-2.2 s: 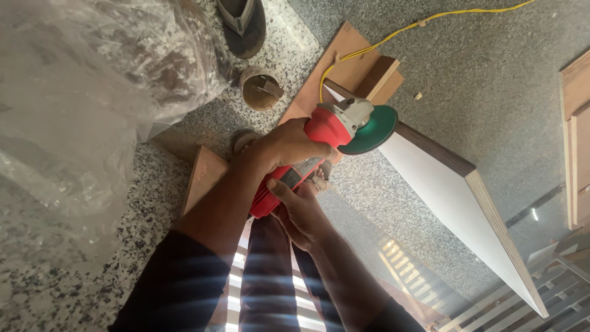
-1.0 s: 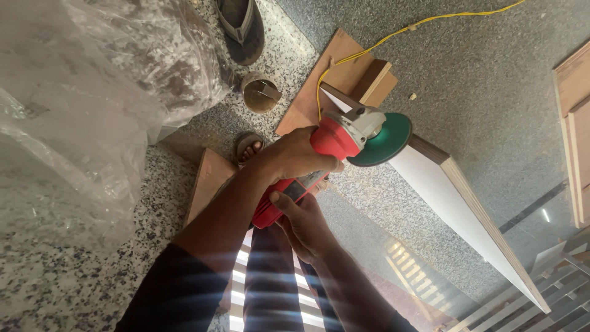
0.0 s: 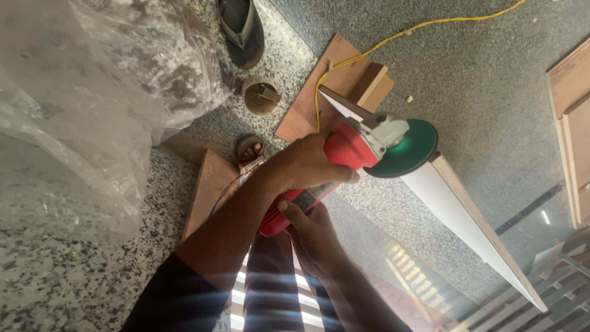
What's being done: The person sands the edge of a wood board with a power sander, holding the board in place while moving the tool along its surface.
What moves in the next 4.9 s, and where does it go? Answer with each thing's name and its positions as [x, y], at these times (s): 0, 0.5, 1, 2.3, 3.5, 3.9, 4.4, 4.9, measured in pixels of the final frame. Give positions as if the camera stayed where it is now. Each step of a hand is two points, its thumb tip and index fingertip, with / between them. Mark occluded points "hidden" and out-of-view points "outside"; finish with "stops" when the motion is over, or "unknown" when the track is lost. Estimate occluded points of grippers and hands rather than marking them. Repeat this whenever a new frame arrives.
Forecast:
red angle grinder with green sanding disc: [341, 161] [338, 151] [333, 149] [314, 140] [310, 134] [315, 136] [322, 142] [331, 156]
left hand: [352, 181]/[347, 149] [351, 172]/[346, 148] [345, 167]/[341, 146] [325, 153]/[321, 143] [321, 142]/[315, 134] [326, 146]/[321, 136] [336, 155]/[331, 141] [345, 171]/[339, 150]
right hand: [284, 200]/[276, 183] [286, 192]/[276, 177] [283, 189]/[273, 175] [274, 175]/[269, 166] [276, 168]/[273, 160] [279, 174]/[274, 166] [285, 183]/[280, 170] [288, 202]/[282, 186]

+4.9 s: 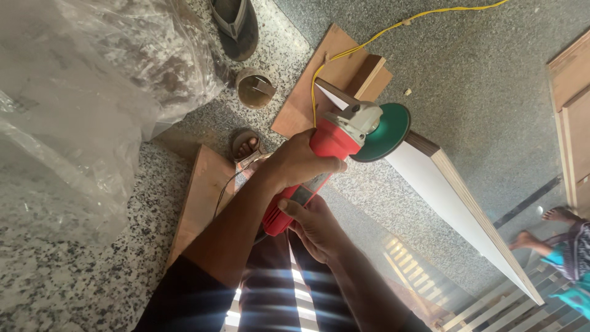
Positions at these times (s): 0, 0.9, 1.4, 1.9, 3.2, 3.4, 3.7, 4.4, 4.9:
red angle grinder with green sanding disc: [327, 152] [342, 160] [339, 155] [335, 154] [316, 138] [312, 134] [306, 131] [317, 143] [337, 150]
left hand: [341, 168]/[335, 146] [355, 181]/[348, 149] [355, 176]/[350, 151] [347, 174]/[342, 150] [327, 150]/[324, 141] [323, 143]/[319, 134] [316, 139]/[313, 134] [328, 157]/[323, 142] [345, 171]/[339, 139]
right hand: [283, 200]/[277, 184] [286, 207]/[278, 189] [285, 201]/[277, 184] [281, 199]/[273, 182] [276, 177]/[269, 166] [275, 170]/[270, 162] [273, 165]/[266, 159] [272, 181]/[267, 169] [282, 195]/[276, 179]

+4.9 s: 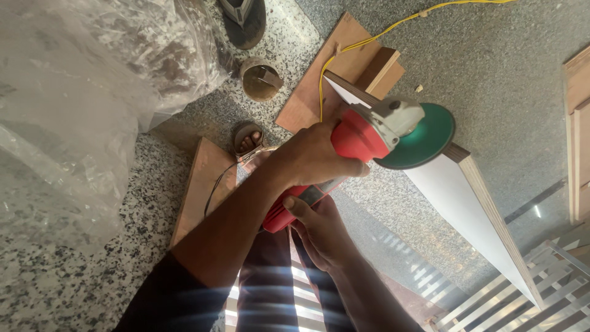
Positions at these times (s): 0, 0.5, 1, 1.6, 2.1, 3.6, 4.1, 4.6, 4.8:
red angle grinder with green sanding disc: [351, 150] [361, 156] [364, 155] [353, 152] [328, 133] [309, 114] [314, 126] [317, 127] [324, 128]
left hand: [361, 174]/[353, 138] [368, 180]/[360, 136] [372, 178]/[363, 140] [362, 174]/[355, 139] [339, 150]/[334, 134] [320, 123]/[312, 116] [320, 135]/[318, 122] [327, 142]/[328, 128] [334, 145]/[335, 129]
right hand: [290, 199]/[283, 180] [294, 206]/[287, 185] [297, 202]/[291, 182] [291, 197]/[280, 179] [280, 173]/[275, 159] [275, 144]/[267, 144] [268, 155]/[261, 149] [272, 160]/[264, 151] [276, 164]/[268, 153]

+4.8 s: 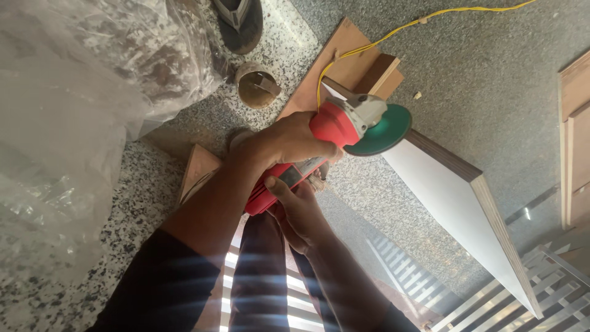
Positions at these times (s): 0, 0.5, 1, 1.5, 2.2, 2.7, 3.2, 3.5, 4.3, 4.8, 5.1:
red angle grinder with green sanding disc: [323, 139] [333, 156] [340, 168] [358, 184] [339, 155] [313, 138] [284, 122] [282, 117] [283, 139] [300, 169] [299, 181]
left hand: [334, 157]/[335, 140] [347, 174]/[341, 152] [355, 191]/[350, 162] [373, 214]/[362, 164] [352, 176]/[346, 152] [325, 149]/[318, 138] [304, 118]/[301, 109] [299, 114]/[291, 104] [299, 126]/[288, 128] [318, 156]/[309, 161] [316, 170]/[306, 171]
right hand: [272, 178]/[264, 164] [278, 197]/[271, 179] [282, 217]/[271, 197] [290, 240]/[277, 215] [284, 202]/[277, 184] [271, 177]/[265, 168] [246, 208]/[265, 162] [251, 211]/[285, 154] [388, 244]/[390, 215] [457, 218]/[474, 158] [478, 174]/[429, 137]

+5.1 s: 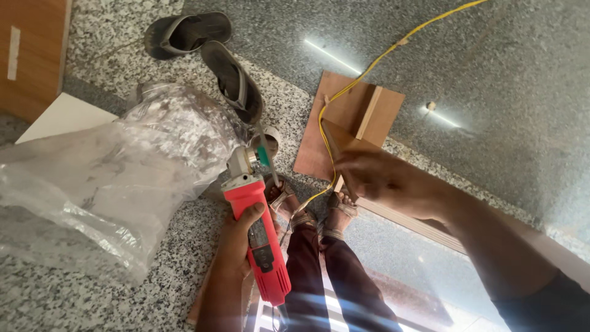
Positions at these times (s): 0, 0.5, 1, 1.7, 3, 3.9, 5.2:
red angle grinder with green sanding disc: [253, 214] [256, 212] [257, 204] [267, 210] [203, 226] hidden hidden
left hand: [260, 204]/[263, 205] [263, 209]/[263, 199] [263, 201]/[267, 199] [273, 205]/[277, 201] [211, 216]/[219, 204] unknown
right hand: [352, 192]/[337, 164] [351, 153]/[346, 165] [362, 148]/[334, 143] [373, 159]/[351, 155] [437, 261]/[438, 229] outside/[497, 331] unknown

